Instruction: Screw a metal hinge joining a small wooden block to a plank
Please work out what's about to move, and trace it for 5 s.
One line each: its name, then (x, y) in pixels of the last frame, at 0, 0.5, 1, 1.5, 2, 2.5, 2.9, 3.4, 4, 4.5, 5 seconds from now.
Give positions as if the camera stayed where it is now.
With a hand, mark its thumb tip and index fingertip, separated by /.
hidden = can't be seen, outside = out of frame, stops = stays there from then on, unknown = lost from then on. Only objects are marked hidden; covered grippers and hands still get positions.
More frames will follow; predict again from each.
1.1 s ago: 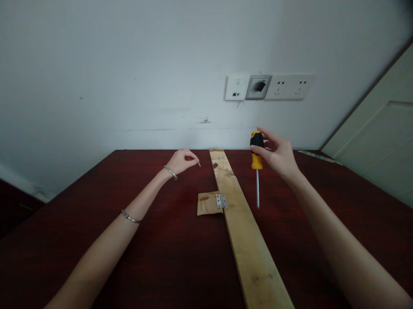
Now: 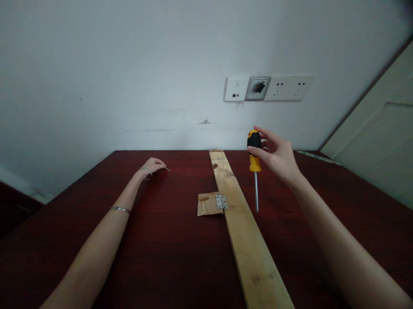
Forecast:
yellow and black screwdriver: (255, 161) (243, 160) (233, 165) (230, 168) (231, 168) (252, 153) (239, 160) (235, 163) (231, 166) stops
left hand: (166, 166)/(166, 168) (175, 162)/(175, 162) (214, 221)/(221, 186) (217, 222)/(222, 192) (215, 220)/(220, 192) (257, 298)/(253, 274) outside outside (199, 203)/(198, 190) (210, 218)/(215, 192) (217, 220)/(216, 193)
right hand: (247, 148)/(252, 128) (240, 152)/(246, 127) (229, 161)/(231, 133) (225, 165)/(226, 140) (225, 164)/(227, 140) (249, 145)/(261, 116) (236, 152)/(243, 128) (230, 158)/(236, 133) (227, 160)/(231, 138) (227, 161)/(230, 139) (221, 165)/(231, 140)

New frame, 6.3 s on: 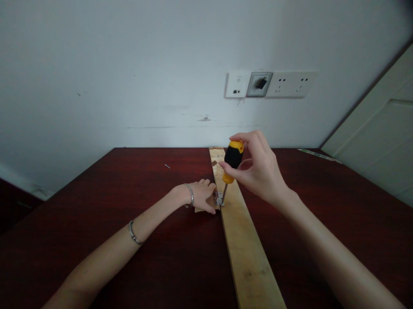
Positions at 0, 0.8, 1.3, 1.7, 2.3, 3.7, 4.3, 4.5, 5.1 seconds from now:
right hand: (226, 163)/(229, 142) (234, 167)/(224, 146) (228, 162)/(234, 147) (226, 164)/(224, 148) (228, 164)/(228, 149) (230, 167)/(224, 146) (236, 168)/(223, 146) (239, 166)/(227, 143) (233, 169)/(230, 150)

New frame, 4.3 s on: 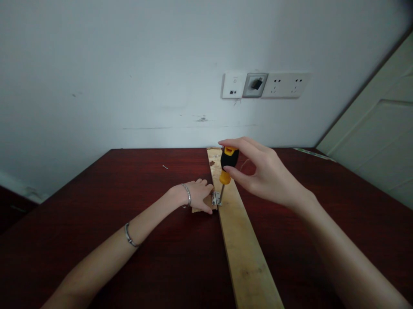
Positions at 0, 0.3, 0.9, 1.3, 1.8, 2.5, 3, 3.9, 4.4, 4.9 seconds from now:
yellow and black screwdriver: (227, 170) (228, 169) (229, 170) (227, 168) (228, 169) (231, 165) (245, 168) stops
left hand: (213, 215)/(211, 192) (213, 215)/(211, 192) (213, 215)/(211, 193) (213, 216)/(212, 193) (213, 216)/(211, 192) (213, 216)/(212, 192) (220, 204)/(218, 200) (221, 204)/(218, 204) (222, 201)/(219, 201) (219, 200)/(218, 200)
right hand: (231, 168)/(219, 146) (235, 166)/(222, 143) (229, 168)/(226, 150) (227, 166)/(229, 140) (224, 171)/(223, 149) (229, 162)/(232, 137) (238, 150)/(241, 138) (239, 153)/(240, 143) stops

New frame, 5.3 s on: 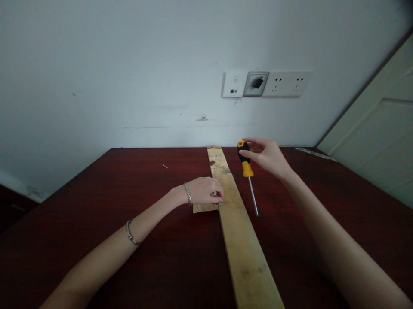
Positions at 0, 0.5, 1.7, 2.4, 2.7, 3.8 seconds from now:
yellow and black screwdriver: (247, 168) (239, 162) (246, 157) (245, 157) (245, 157) (231, 157)
small silver screw: (221, 201) (220, 201) (175, 163) (160, 174) (158, 175) hidden
left hand: (220, 200)/(220, 201) (219, 200)/(218, 201) (174, 161)/(174, 163) (160, 170)/(160, 172) (159, 171)/(160, 172) (201, 215)/(204, 185)
right hand: (240, 152)/(241, 141) (239, 147)/(244, 135) (245, 142)/(252, 129) (244, 143)/(251, 129) (244, 144)/(250, 130) (233, 150)/(240, 126)

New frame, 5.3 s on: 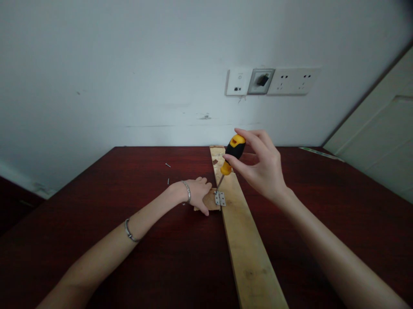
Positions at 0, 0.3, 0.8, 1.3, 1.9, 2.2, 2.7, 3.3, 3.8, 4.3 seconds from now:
yellow and black screwdriver: (230, 160) (230, 161) (228, 163) (230, 161) (231, 161) (233, 160) (232, 156) (228, 158) (230, 155) (236, 153)
right hand: (230, 155)/(231, 131) (230, 155)/(231, 130) (226, 160)/(226, 133) (227, 160)/(229, 134) (230, 158)/(231, 137) (236, 156)/(233, 132) (234, 155)/(237, 127) (233, 156)/(231, 129) (233, 158)/(232, 124) (235, 154)/(240, 120)

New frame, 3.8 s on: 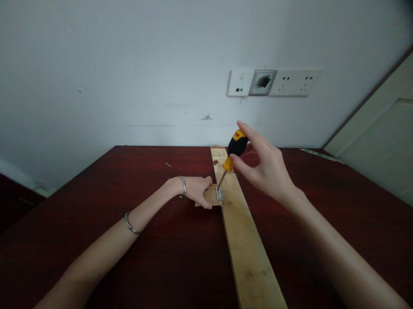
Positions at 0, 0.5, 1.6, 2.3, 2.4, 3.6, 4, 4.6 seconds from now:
yellow and black screwdriver: (232, 155) (238, 152) (250, 158) (252, 153) (252, 149) (243, 152) stops
right hand: (235, 158)/(234, 124) (237, 153)/(242, 120) (246, 147)/(254, 117) (251, 140)/(262, 112) (252, 140)/(271, 103) (241, 151)/(260, 110) (240, 152)/(257, 112) (241, 151)/(260, 110)

